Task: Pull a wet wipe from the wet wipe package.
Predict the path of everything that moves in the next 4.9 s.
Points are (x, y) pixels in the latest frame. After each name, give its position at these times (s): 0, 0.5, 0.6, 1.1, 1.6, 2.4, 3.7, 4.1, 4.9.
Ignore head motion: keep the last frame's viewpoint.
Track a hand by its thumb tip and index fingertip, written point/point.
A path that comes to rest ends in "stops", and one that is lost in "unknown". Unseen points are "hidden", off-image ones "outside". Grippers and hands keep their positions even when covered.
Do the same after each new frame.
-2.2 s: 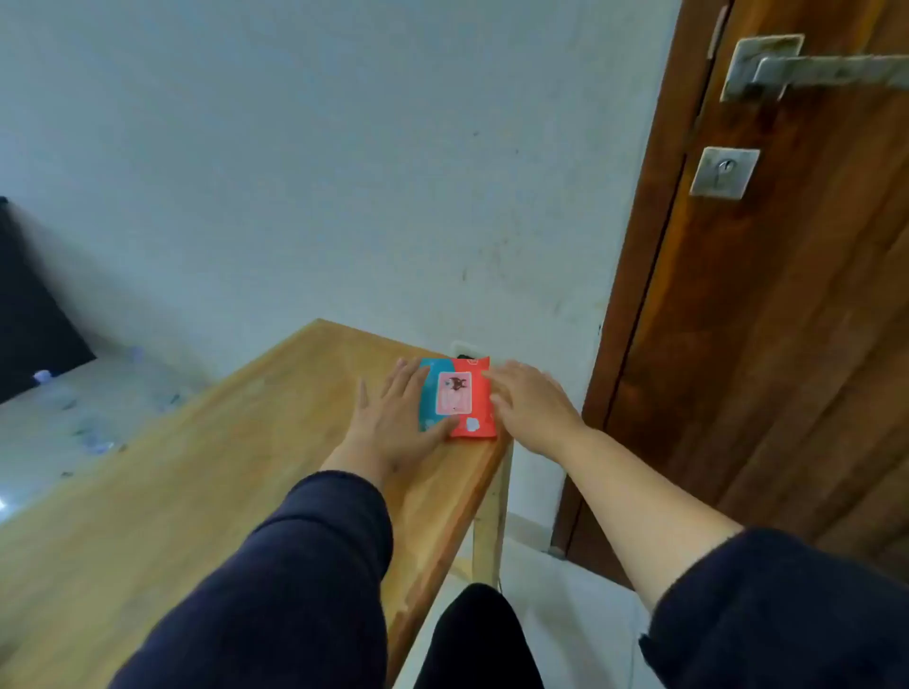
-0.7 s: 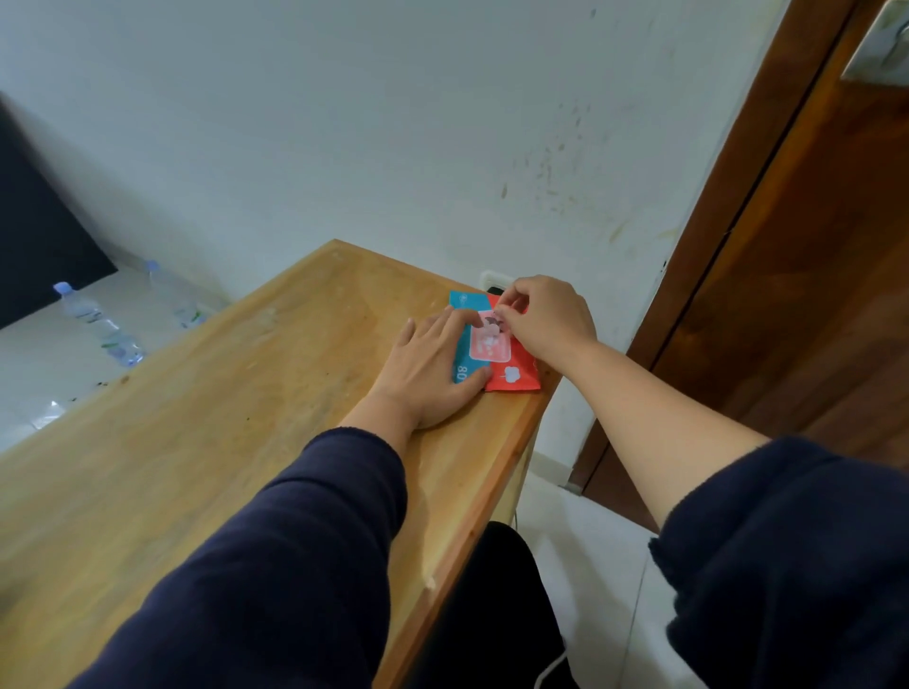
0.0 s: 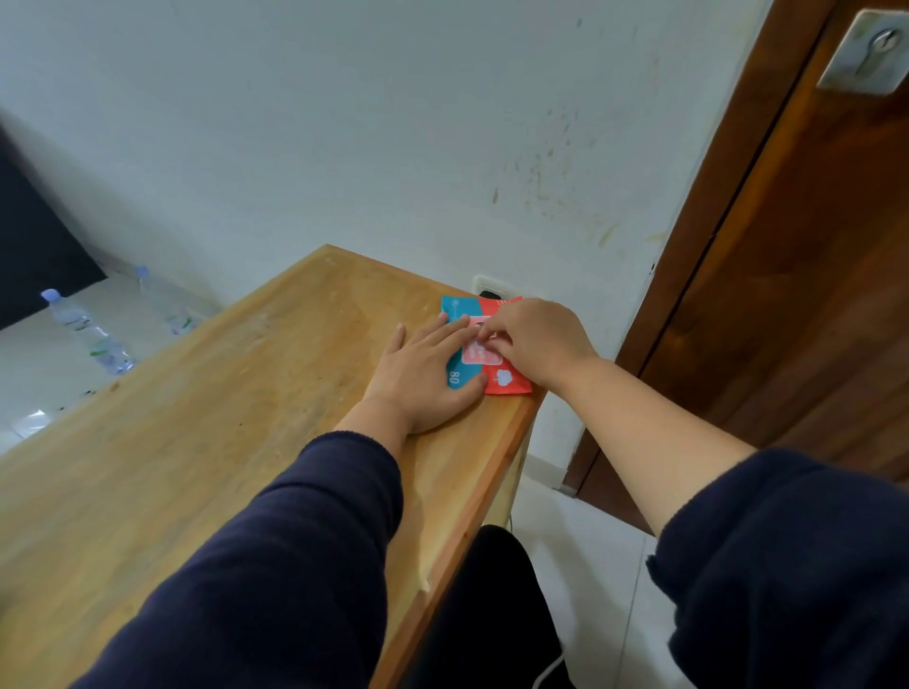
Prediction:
red and blue wet wipe package: (484, 345) (485, 346) (484, 347) (486, 346) (482, 347) (483, 350) (487, 349) (497, 347) (506, 345)
white wet wipe: hidden hidden hidden hidden hidden hidden (500, 346) (501, 327) (505, 308)
left hand: (490, 368)/(479, 317) (497, 370)/(479, 319) (497, 370)/(476, 319) (498, 373)/(480, 318) (499, 372)/(477, 315) (498, 371)/(476, 316) (499, 373)/(476, 317) (497, 330)/(474, 320) (490, 323)/(472, 316)
right hand: (481, 326)/(473, 327) (483, 330)/(475, 335) (483, 332)/(477, 339) (495, 312)/(493, 314) (484, 337)/(491, 327) (483, 337)/(486, 340) (493, 336)/(522, 328) (516, 304)/(507, 303) (512, 276)/(495, 267)

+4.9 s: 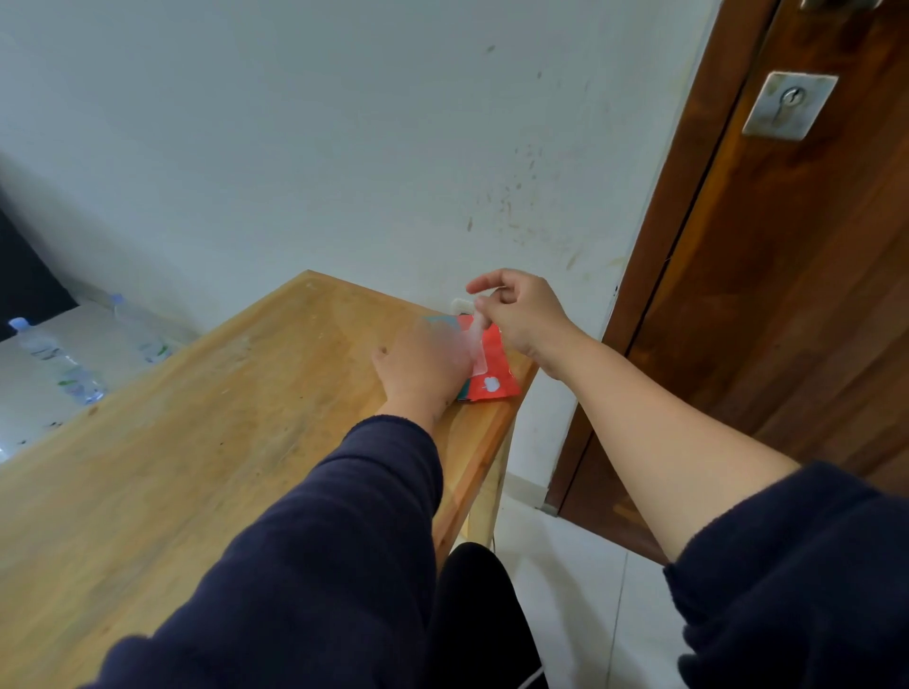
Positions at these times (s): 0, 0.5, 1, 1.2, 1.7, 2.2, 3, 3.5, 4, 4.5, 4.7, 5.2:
red and blue wet wipe package: (481, 362) (480, 355) (479, 359) (479, 358) (479, 360) (477, 360) (475, 344) (467, 348) (467, 351) (468, 361) stops
white wet wipe: (479, 327) (506, 339) (486, 363) (489, 354) (514, 336) (548, 417) (530, 433) (529, 432) (520, 433) (528, 427) (540, 420) (529, 414)
left hand: (466, 342)/(449, 336) (463, 344)/(448, 334) (460, 345)/(450, 334) (462, 346)/(450, 337) (457, 346)/(451, 340) (448, 344)/(456, 331) (460, 333)/(462, 336) (455, 327)/(453, 328) (444, 328)/(455, 326) (473, 372)/(444, 319) (478, 381)/(447, 318) (483, 397)/(451, 328)
right hand: (484, 297)/(469, 289) (538, 288)/(517, 261) (496, 356)/(504, 355) (496, 349)/(507, 356) (549, 286)/(571, 306) (492, 365)/(473, 366) (480, 380)/(472, 359) (481, 369)/(457, 342) (474, 373)/(455, 349) (474, 352)/(486, 325) (472, 360)/(491, 333) (464, 340)/(495, 343)

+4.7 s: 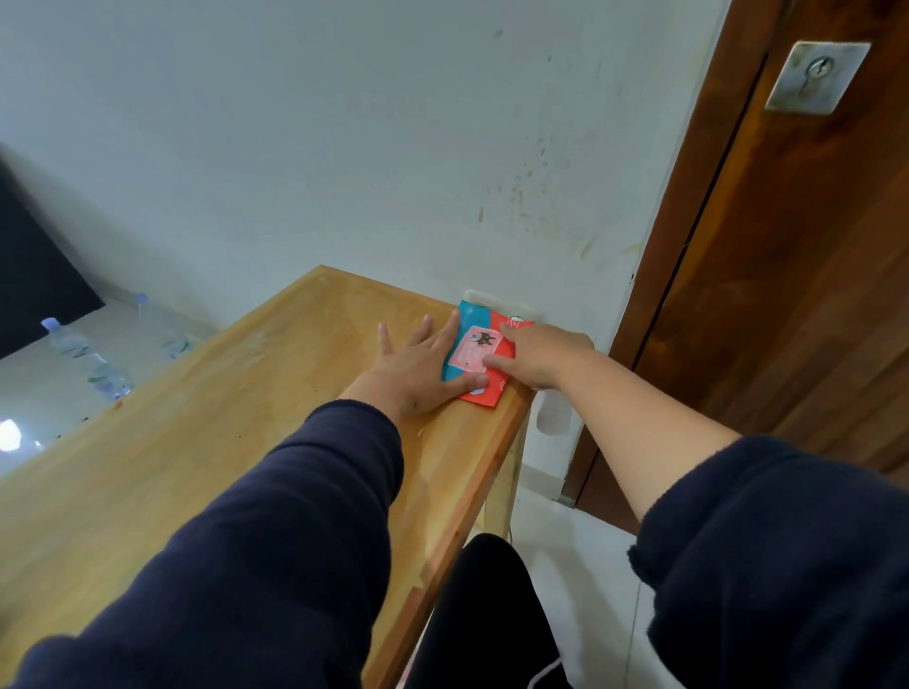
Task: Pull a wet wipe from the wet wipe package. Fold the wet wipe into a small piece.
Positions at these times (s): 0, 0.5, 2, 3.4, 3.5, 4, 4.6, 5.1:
red and blue wet wipe package: (479, 352) (473, 353) (748, 267) stops
white wet wipe: (554, 412) (543, 405) (876, 243) (830, 182) (819, 197) (824, 205) (833, 239) (819, 259)
left hand: (491, 373)/(458, 310) (495, 389)/(463, 320) (814, 196)/(781, 186) (846, 86)/(888, 15) (888, 56)/(907, 22) (833, 102)/(830, 50) (823, 166)/(817, 130) (813, 166)/(829, 109)
right hand: (484, 352)/(503, 325) (476, 332)/(507, 334) (888, 222)/(884, 167) outside/(807, 203) outside/(811, 195) (894, 155)/(877, 123) (901, 157)/(871, 135) (891, 183)/(840, 174)

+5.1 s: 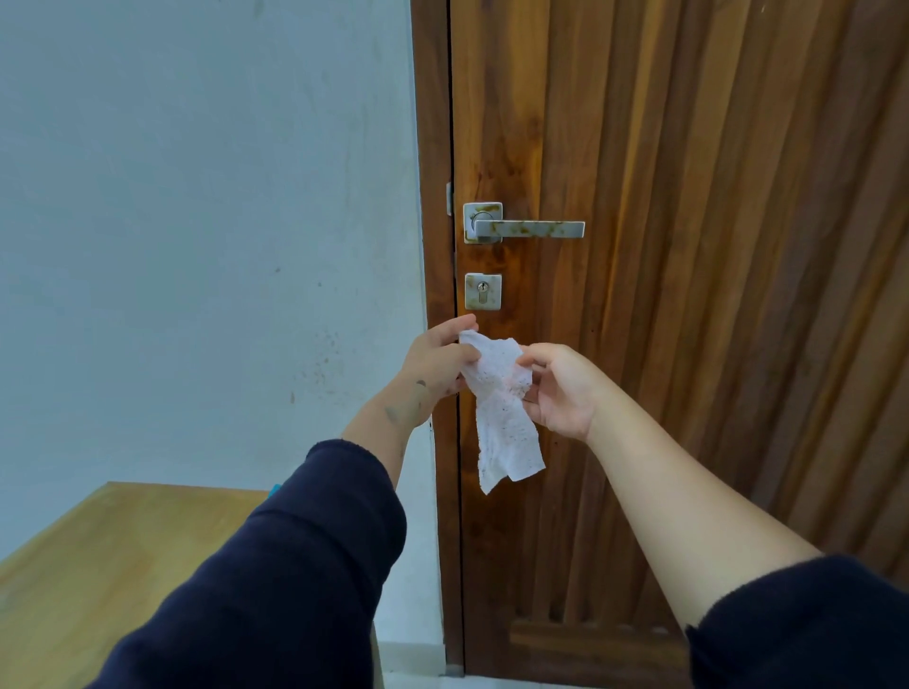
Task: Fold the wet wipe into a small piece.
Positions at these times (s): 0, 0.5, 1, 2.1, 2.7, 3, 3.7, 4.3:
white wet wipe: (501, 406) (484, 422) (499, 390) (482, 360) (495, 359) (486, 368) (500, 369) (510, 365)
left hand: (475, 353)/(477, 318) (484, 358)/(469, 327) (479, 346)/(459, 336) (479, 310)/(462, 275) (457, 302)/(468, 293) (458, 298)/(472, 294) (466, 301)/(466, 288) (488, 325)/(469, 310)
right hand: (512, 360)/(495, 353) (511, 378)/(509, 375) (532, 328)/(531, 320) (517, 322)/(508, 279) (533, 311)/(518, 311) (532, 320)/(509, 320) (523, 323)/(517, 303) (524, 323)/(534, 275)

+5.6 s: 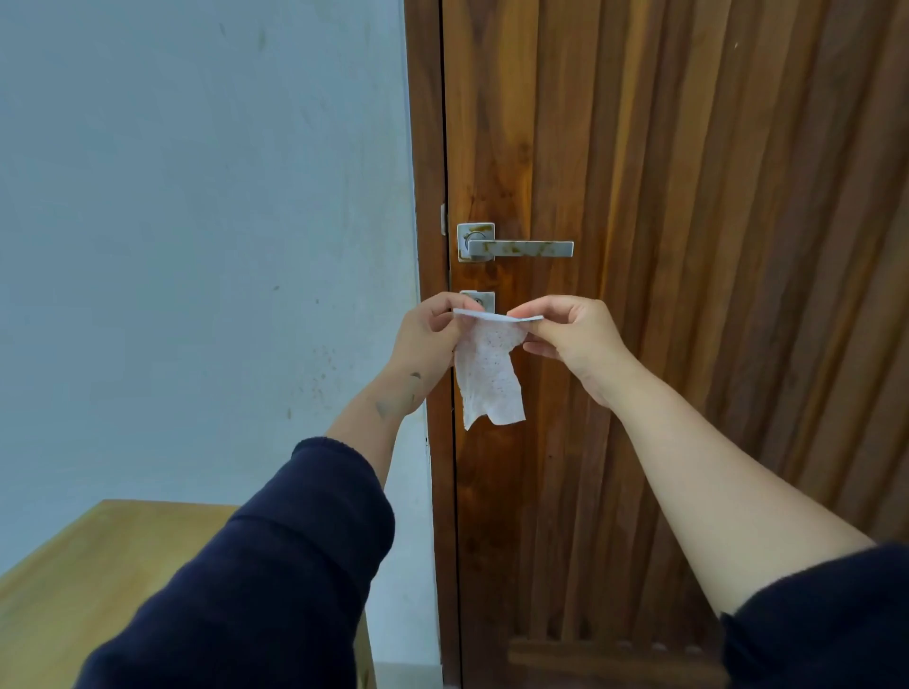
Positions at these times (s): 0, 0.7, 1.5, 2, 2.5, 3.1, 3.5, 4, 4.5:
white wet wipe: (489, 364) (481, 358) (507, 358) (499, 357) (500, 354) (503, 347) (513, 339) (500, 338) (497, 335)
left hand: (474, 308)/(487, 307) (486, 315)/(483, 300) (491, 327)/(486, 322) (472, 317)/(486, 320) (488, 324)/(471, 309) (490, 324)/(490, 315) (493, 318)/(494, 316) (483, 324)/(488, 315) (485, 313)/(482, 321)
right hand: (518, 316)/(507, 312) (523, 300)/(512, 290) (517, 330)/(511, 316) (526, 326)/(512, 328) (536, 318)/(510, 320) (517, 328)/(512, 322) (523, 314)/(519, 308) (519, 329)/(510, 314) (521, 316)/(503, 316)

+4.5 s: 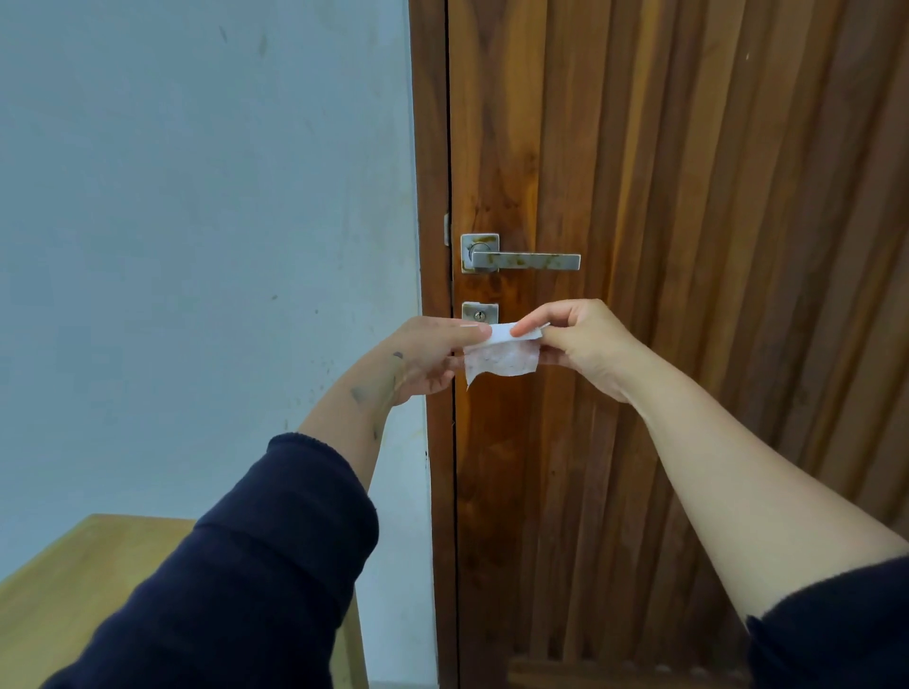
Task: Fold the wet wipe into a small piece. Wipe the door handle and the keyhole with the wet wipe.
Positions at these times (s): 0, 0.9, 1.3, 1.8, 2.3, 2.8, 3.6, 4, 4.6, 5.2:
white wet wipe: (503, 351) (505, 336) (518, 334) (537, 290) (526, 230) (505, 187) (467, 212) (466, 221) (500, 203) (533, 226)
left hand: (490, 328)/(486, 336) (485, 293)/(495, 328) (505, 315)/(507, 289) (496, 224)/(500, 228) (453, 249)/(445, 242) (460, 286)/(437, 212) (444, 313)/(421, 218) (438, 309)/(421, 218) stops
right hand: (527, 331)/(509, 332) (511, 322)/(511, 317) (516, 311)/(504, 303) (530, 267)/(517, 267) (530, 219)/(527, 201) (504, 177)/(490, 169) (472, 210)/(462, 206) (469, 213)/(461, 210) (506, 195)/(499, 191) (537, 212)/(533, 216)

